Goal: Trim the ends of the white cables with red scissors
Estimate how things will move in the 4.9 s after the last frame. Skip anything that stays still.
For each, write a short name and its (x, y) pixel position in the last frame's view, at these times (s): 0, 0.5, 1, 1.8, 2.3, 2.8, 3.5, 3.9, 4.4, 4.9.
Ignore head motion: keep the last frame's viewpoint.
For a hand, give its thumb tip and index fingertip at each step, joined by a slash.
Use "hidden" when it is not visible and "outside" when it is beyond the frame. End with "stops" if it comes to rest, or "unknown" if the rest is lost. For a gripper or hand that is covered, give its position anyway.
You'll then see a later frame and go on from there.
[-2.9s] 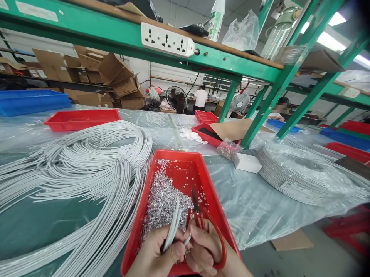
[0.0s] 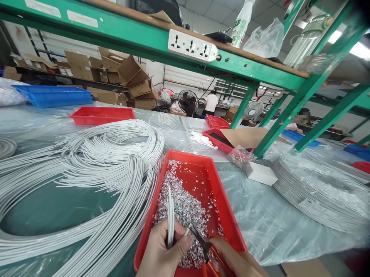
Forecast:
red scissors: hidden hidden (208, 247) (207, 211) (210, 242) (209, 251) (209, 214) stops
bunch of white cables: (171, 223) (173, 225) (174, 222) (178, 222) (177, 222) (179, 225) stops
left hand: (197, 232)/(184, 241) (197, 235)/(184, 244) (195, 230)/(186, 238) (199, 237)/(188, 242) (196, 232)/(190, 238) (200, 237)/(191, 245) (199, 241)/(189, 248) (199, 243)/(189, 249) (199, 243)/(190, 252) (193, 239)/(192, 249)

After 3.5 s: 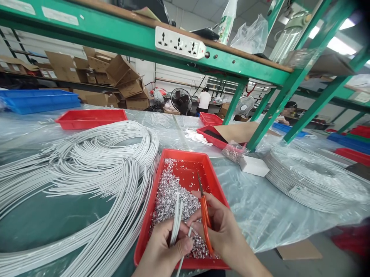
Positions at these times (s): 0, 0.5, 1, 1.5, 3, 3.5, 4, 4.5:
red scissors: (204, 209) (205, 211) (206, 211) (203, 210) hidden hidden hidden (211, 226)
bunch of white cables: (176, 223) (176, 225) (175, 226) (175, 224) (163, 248) (165, 248) (172, 245) (179, 248)
left hand: (196, 237)/(187, 244) (196, 238)/(187, 245) (196, 238)/(188, 248) (190, 235)/(190, 244) (189, 237)/(187, 245) (191, 241)/(188, 247) (188, 247)/(188, 266) (202, 251)/(198, 263)

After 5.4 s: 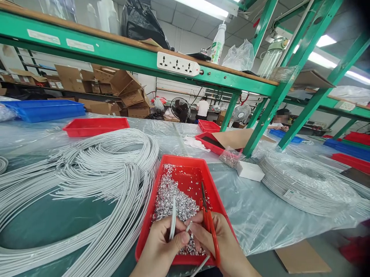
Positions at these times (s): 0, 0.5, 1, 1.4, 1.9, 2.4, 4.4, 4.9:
red scissors: (208, 217) (207, 216) (204, 214) (194, 232) (196, 232) (202, 206) (201, 234) hidden
bunch of white cables: (173, 225) (174, 225) (165, 216) (167, 218) (168, 219) (166, 215) (166, 226) (172, 226)
left hand: (191, 231)/(187, 241) (189, 231)/(190, 242) (182, 215)/(181, 221) (183, 218)/(181, 227) (183, 221)/(182, 229) (184, 220)/(184, 228) (188, 219)/(185, 229) (189, 225)/(185, 239)
right hand: (187, 231)/(188, 231) (184, 226)/(188, 233) (203, 233)/(200, 197) (206, 262)/(192, 221) (209, 261)/(195, 222) (188, 222)/(189, 197) (206, 270)/(191, 229) unknown

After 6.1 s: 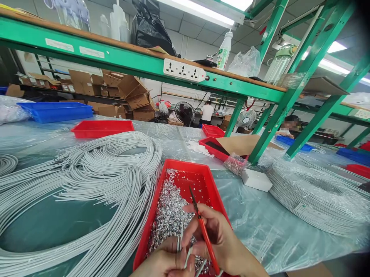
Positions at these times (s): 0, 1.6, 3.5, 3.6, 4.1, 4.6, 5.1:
red scissors: (201, 223) (199, 185) (201, 182) (191, 182) (187, 180) (189, 181) (191, 185)
bunch of white cables: (180, 245) hidden (170, 195) stops
red tray with cable scraps: (183, 214) (187, 189) (187, 175) stops
right hand: (187, 260)/(184, 214) (195, 186)/(190, 183) (189, 185)/(185, 187) (183, 183)/(183, 189) (180, 180)/(180, 192) (177, 184)/(178, 189) (175, 194)/(180, 189)

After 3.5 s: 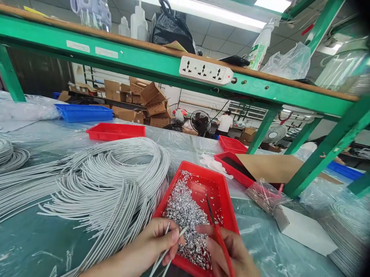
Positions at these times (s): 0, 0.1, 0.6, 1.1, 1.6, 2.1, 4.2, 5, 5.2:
red scissors: (217, 231) (201, 227) (195, 224) (198, 226) (201, 232) (200, 235) hidden (203, 225) (203, 228)
bunch of white cables: (166, 248) (166, 250) (166, 247) (167, 248) (168, 250) (167, 256) (149, 245) (175, 243) (172, 248)
left hand: (182, 227)/(180, 244) (184, 231)/(183, 247) (182, 242)/(169, 245) (182, 237)/(171, 244) (182, 242)/(170, 248) (182, 245)/(174, 253) (167, 227)/(166, 238) (187, 235)/(179, 243) (184, 236)/(177, 249)
right hand: (198, 235)/(191, 231) (188, 230)/(188, 236) (184, 224)/(182, 244) (178, 230)/(180, 236) (174, 246)/(183, 235) (176, 238)/(180, 240) unknown

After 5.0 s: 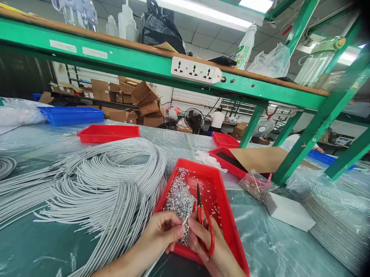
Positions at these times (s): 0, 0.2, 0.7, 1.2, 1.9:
bunch of white cables: (177, 232) (174, 237) (175, 242) stops
left hand: (188, 224)/(180, 233) (184, 225)/(179, 238) (186, 227)/(183, 242) stops
right hand: (190, 214)/(187, 223) (185, 218)/(184, 226) (180, 228)/(186, 234) stops

